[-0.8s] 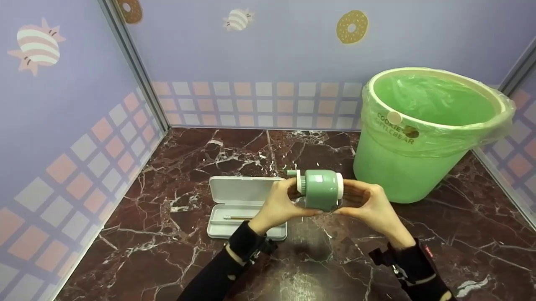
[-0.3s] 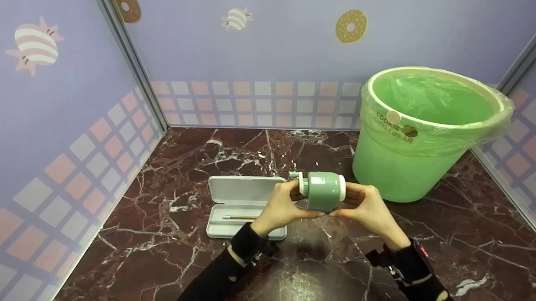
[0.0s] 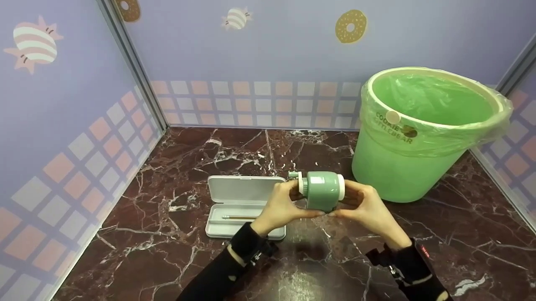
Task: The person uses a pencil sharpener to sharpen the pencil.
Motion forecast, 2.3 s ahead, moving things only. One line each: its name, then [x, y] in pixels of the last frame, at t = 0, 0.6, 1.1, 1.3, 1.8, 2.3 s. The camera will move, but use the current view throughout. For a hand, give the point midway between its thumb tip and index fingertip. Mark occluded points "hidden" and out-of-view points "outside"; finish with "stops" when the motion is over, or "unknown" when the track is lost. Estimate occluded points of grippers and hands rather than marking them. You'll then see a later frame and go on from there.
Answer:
green hand-crank pencil sharpener: [322, 191] [330, 199] [330, 201] [332, 200] [321, 208] [317, 215]
left hand: [317, 197] [322, 205] [315, 208] [300, 198] [268, 162] [265, 170]
right hand: [326, 195] [324, 193] [324, 194] [325, 193] [315, 202] [311, 210]

